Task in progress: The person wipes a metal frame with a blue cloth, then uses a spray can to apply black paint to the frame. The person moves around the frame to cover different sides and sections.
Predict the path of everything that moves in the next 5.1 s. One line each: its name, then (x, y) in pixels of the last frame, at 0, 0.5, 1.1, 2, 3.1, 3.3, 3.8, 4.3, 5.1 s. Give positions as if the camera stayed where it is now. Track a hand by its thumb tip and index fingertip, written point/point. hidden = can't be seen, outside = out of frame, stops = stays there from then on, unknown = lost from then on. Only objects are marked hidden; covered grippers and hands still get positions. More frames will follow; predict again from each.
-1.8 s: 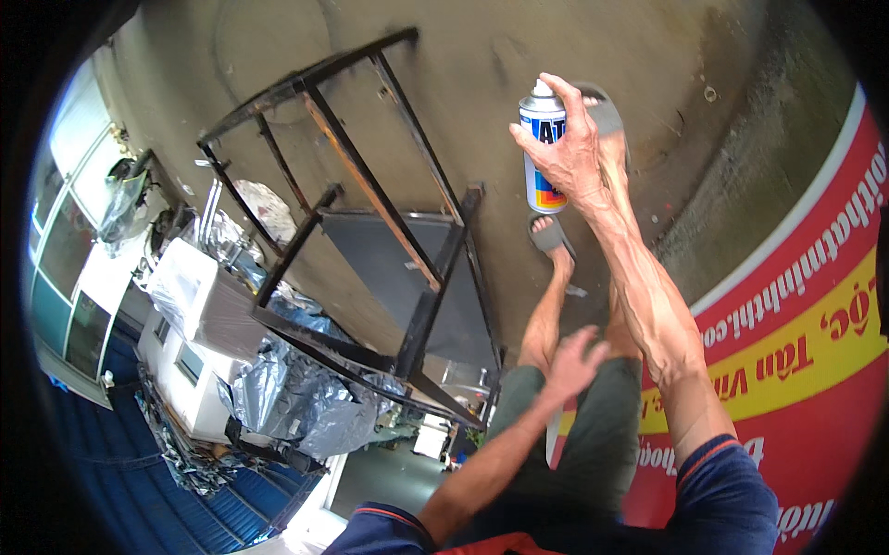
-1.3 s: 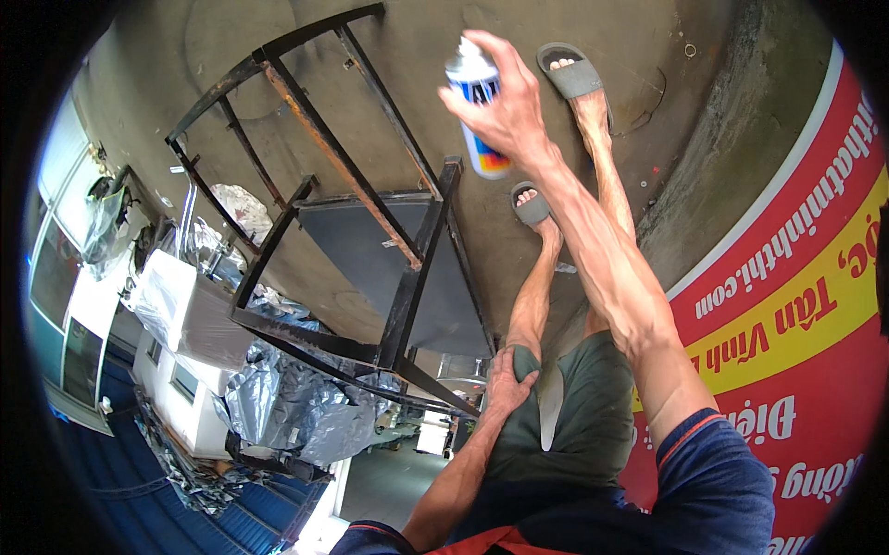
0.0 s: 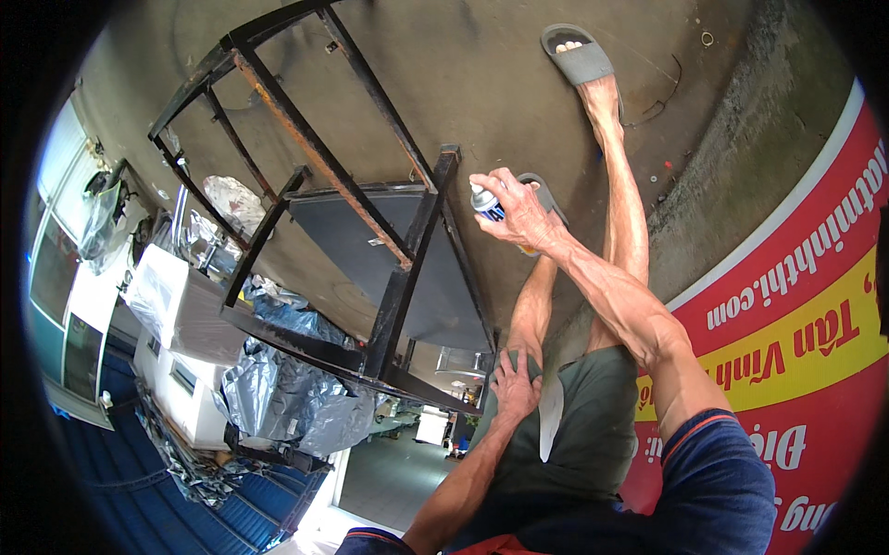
white and blue spray paint can: (500, 215) (486, 176) (501, 200) (506, 207) (490, 309) (461, 284) (433, 282) (430, 294) (490, 341)
left hand: (539, 381)/(521, 346) (540, 380)/(522, 345) (541, 382)/(523, 346) (541, 382)/(524, 345) (529, 370)/(512, 334) (527, 368)/(508, 332) (516, 369)/(494, 337) (518, 399)/(505, 370) (558, 410)/(541, 371)
right hand: (479, 211)/(471, 173) (466, 169)/(467, 127) (484, 201)/(472, 166) (486, 192)/(489, 159) (480, 312)/(460, 279) (444, 280)/(432, 246) (414, 270)/(393, 244) (398, 270)/(398, 246) (467, 326)/(477, 300)

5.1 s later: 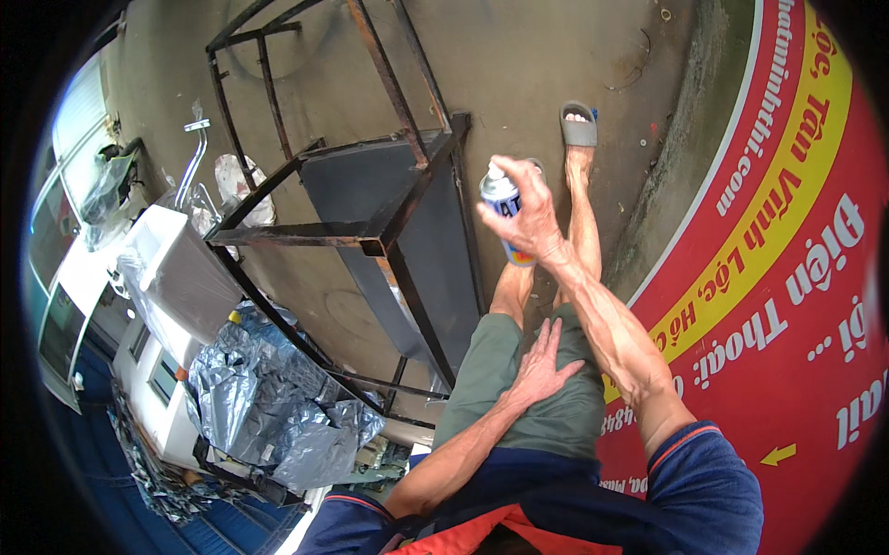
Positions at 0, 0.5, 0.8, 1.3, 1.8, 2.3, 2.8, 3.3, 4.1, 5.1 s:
white and blue spray paint can: (507, 215) (493, 221) (491, 208) (503, 163) (521, 171) (517, 248) (511, 197) (547, 252) (550, 363) (475, 360)
left hand: (579, 363)/(556, 319) (514, 360)/(495, 325) (512, 364)/(498, 324) (516, 365)/(503, 325) (515, 365)/(502, 326) (516, 366)/(502, 327) (516, 366)/(503, 327) (515, 360)/(499, 322) (459, 410)/(451, 395) (467, 419)/(466, 410)
right hand: (482, 204)/(496, 155) (471, 213)/(487, 173) (470, 200)/(480, 160) (481, 158)/(470, 122) (501, 156)/(515, 122) (502, 238)/(502, 208) (496, 186)/(506, 154) (531, 235)/(555, 203) (531, 344)/(568, 315) (451, 340)/(480, 334)

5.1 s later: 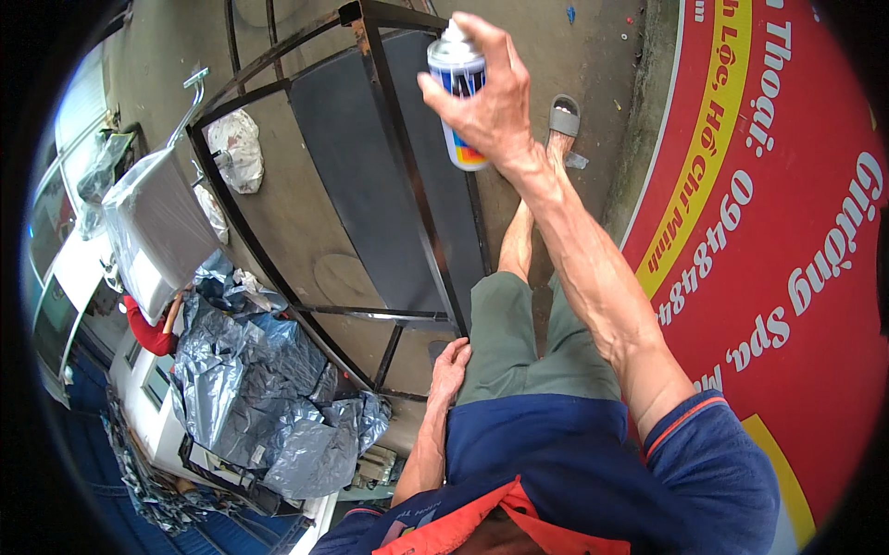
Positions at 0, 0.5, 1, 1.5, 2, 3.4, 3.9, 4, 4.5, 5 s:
white and blue spray paint can: (461, 100) (512, 237) (529, 119) (546, 152) (563, 198) (478, 163) (543, 362) (564, 381) (577, 360) (569, 442)
left hand: (468, 348)/(466, 339) (473, 346)/(469, 337) (542, 353)/(537, 333) (551, 367)/(553, 329) (557, 364)/(559, 338) (561, 363)/(565, 353) (534, 385)/(539, 378) (526, 390)/(530, 384) (469, 408)/(474, 398) (453, 385)/(459, 375)
right hand: (428, 77)/(461, 20) (491, 226)/(504, 183) (513, 101)/(537, 71) (531, 136)/(551, 110) (546, 176)/(564, 142) (420, 197)/(409, 138) (502, 371)/(504, 331) (531, 388)/(540, 355) (539, 363)/(544, 328) (546, 435)/(559, 420)

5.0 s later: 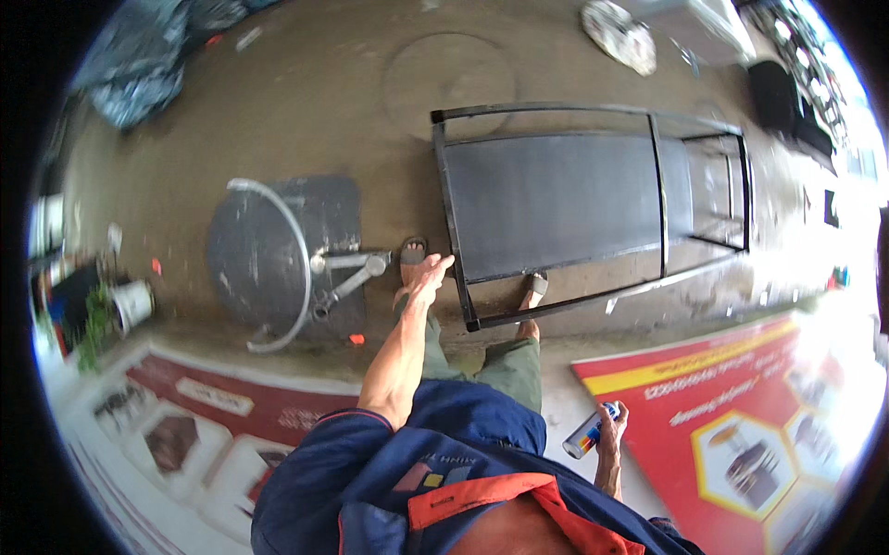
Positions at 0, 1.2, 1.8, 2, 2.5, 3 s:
white and blue spray paint can: (590, 432) (414, 440) (414, 427) (396, 421) (379, 433) (438, 389)
black metal frame with grey panel: (590, 205) (614, 200) (602, 191) (597, 206) (579, 241) (579, 241)
left hand: (449, 258)/(442, 258) (452, 236)/(448, 242) (432, 160)/(426, 173) (425, 143)/(416, 161) (370, 348)/(369, 342) (354, 407)/(356, 407)
right hand: (601, 407)/(618, 400) (429, 428)/(444, 435) (426, 417)/(444, 421) (409, 408)/(424, 411) (388, 414)/(389, 405) (451, 378)/(456, 378)

